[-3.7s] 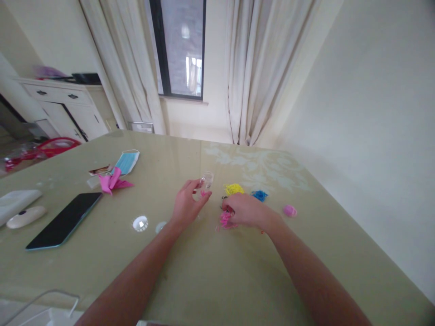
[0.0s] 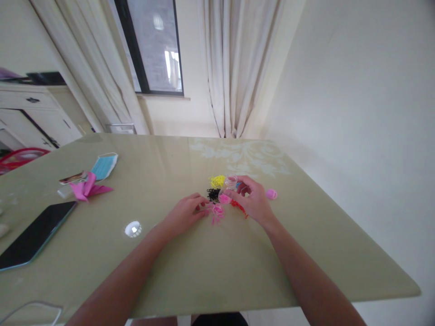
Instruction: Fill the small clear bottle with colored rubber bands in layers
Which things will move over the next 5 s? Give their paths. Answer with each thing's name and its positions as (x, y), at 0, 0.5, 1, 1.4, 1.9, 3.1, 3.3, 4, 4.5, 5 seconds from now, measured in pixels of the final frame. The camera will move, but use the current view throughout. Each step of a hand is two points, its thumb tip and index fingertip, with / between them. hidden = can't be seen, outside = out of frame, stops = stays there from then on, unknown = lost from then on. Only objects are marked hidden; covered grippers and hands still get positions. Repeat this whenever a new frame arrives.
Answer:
pink rubber bands: (217, 212) (218, 212) (218, 212) (212, 203) (210, 193) (219, 214) stops
left hand: (209, 210)/(211, 207) (215, 213)/(219, 211) (213, 212)/(214, 214) (206, 202)/(207, 204) (204, 193)/(206, 196) (220, 184)/(220, 189) (223, 182)/(225, 190) (202, 183)/(202, 181) (192, 198)/(194, 201) (200, 201)/(204, 202)
right hand: (224, 190)/(229, 181) (226, 189)/(231, 178) (225, 189)/(230, 180) (225, 190)/(230, 180) (224, 192)/(228, 183) (220, 195)/(221, 184) (221, 192)/(222, 183) (224, 187)/(227, 180) stops

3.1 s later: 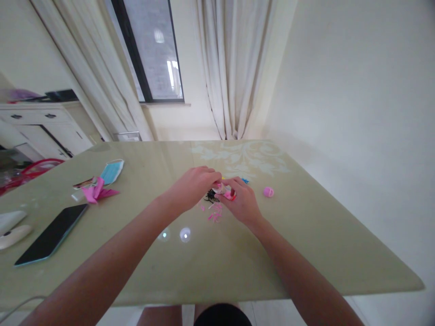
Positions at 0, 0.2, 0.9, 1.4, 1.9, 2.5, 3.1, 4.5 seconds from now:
left hand: (216, 183)/(216, 188) (218, 181)/(221, 189) (201, 183)/(201, 181) (193, 199)/(195, 201) (199, 201)/(204, 202) (205, 208)/(208, 212) (210, 219)/(219, 220) (210, 190)/(221, 190)

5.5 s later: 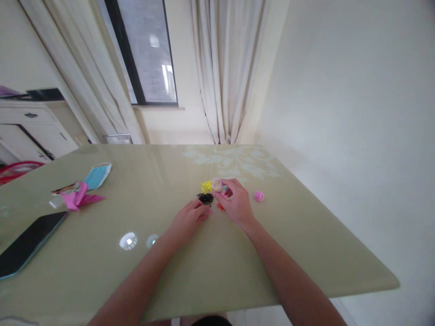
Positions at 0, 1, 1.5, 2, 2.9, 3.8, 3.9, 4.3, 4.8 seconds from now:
small clear bottle: (218, 188) (220, 188) (218, 189) (216, 194) (221, 187) (210, 198) (208, 199) (209, 198) (218, 194)
pink rubber bands: hidden (213, 216) (213, 211) (220, 200) (219, 195) (211, 209) (208, 211) (212, 206) (217, 202)
left hand: (208, 212)/(211, 212) (214, 216)/(218, 211) (210, 212)/(214, 215) (210, 183)/(212, 183) (207, 195)/(210, 193) (202, 187)/(202, 186) (205, 189)/(205, 189) (203, 190)/(209, 190) (202, 201)/(203, 195)
right hand: (216, 191)/(217, 182) (217, 191)/(218, 182) (215, 191)/(217, 183) (209, 197)/(211, 186) (218, 188)/(222, 180) (206, 201)/(209, 192) (204, 205)/(206, 194) (206, 202)/(208, 193) (214, 192)/(218, 184)

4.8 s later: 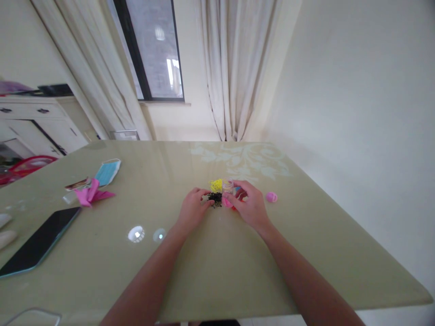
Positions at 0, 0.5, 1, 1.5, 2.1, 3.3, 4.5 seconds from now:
small clear bottle: (228, 194) (229, 192) (224, 194) (218, 197) (223, 197) (204, 183) (198, 190)
pink rubber bands: (228, 202) (228, 201) (224, 203) (226, 202) (227, 201) (205, 192) (194, 196)
left hand: (211, 200)/(211, 194) (211, 194)/(214, 194) (205, 185)/(205, 185) (210, 185)/(212, 185) (213, 195)/(221, 194) (209, 182)/(204, 175) (202, 195)/(199, 184)
right hand: (225, 192)/(229, 184) (226, 191)/(230, 184) (221, 195)/(225, 187) (215, 202)/(217, 192) (221, 200)/(220, 190) (223, 193)/(224, 186) (223, 192)/(222, 192)

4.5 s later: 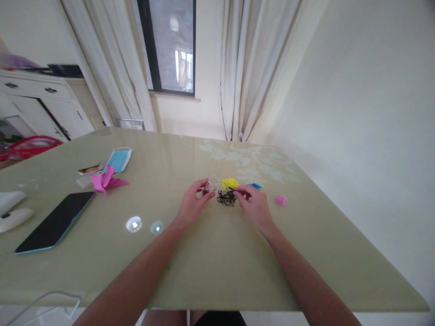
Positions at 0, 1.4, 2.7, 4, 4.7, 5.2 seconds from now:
right hand: (235, 192)/(233, 191) (218, 180)/(213, 183) (222, 175)/(217, 173) (218, 178)/(217, 179) (217, 179)/(213, 181) (218, 181)/(218, 183)

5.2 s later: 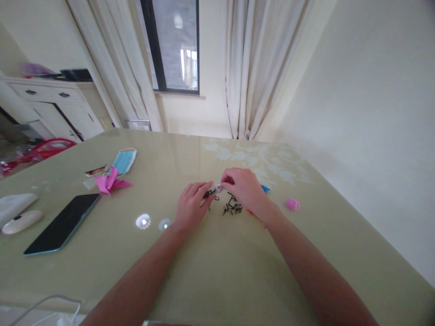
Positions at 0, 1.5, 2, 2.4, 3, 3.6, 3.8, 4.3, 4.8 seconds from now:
small clear bottle: (211, 192) (195, 179) (205, 187) (205, 186) (204, 184) (211, 192) stops
pink rubber bands: hidden (198, 189) (200, 194) (198, 194) hidden hidden hidden (204, 202) (203, 200)
left hand: (215, 195)/(215, 183) (198, 180)/(196, 173) (210, 190)/(208, 181) (209, 189)/(206, 179) (208, 188)/(203, 179) (215, 197)/(214, 186) stops
right hand: (223, 183)/(223, 185) (211, 204)/(210, 207) (219, 179)/(215, 182) (224, 179)/(223, 181) (229, 211)/(223, 214) (225, 188)/(221, 187) (224, 187)/(221, 189) (225, 186)/(223, 187) (227, 183)/(224, 185)

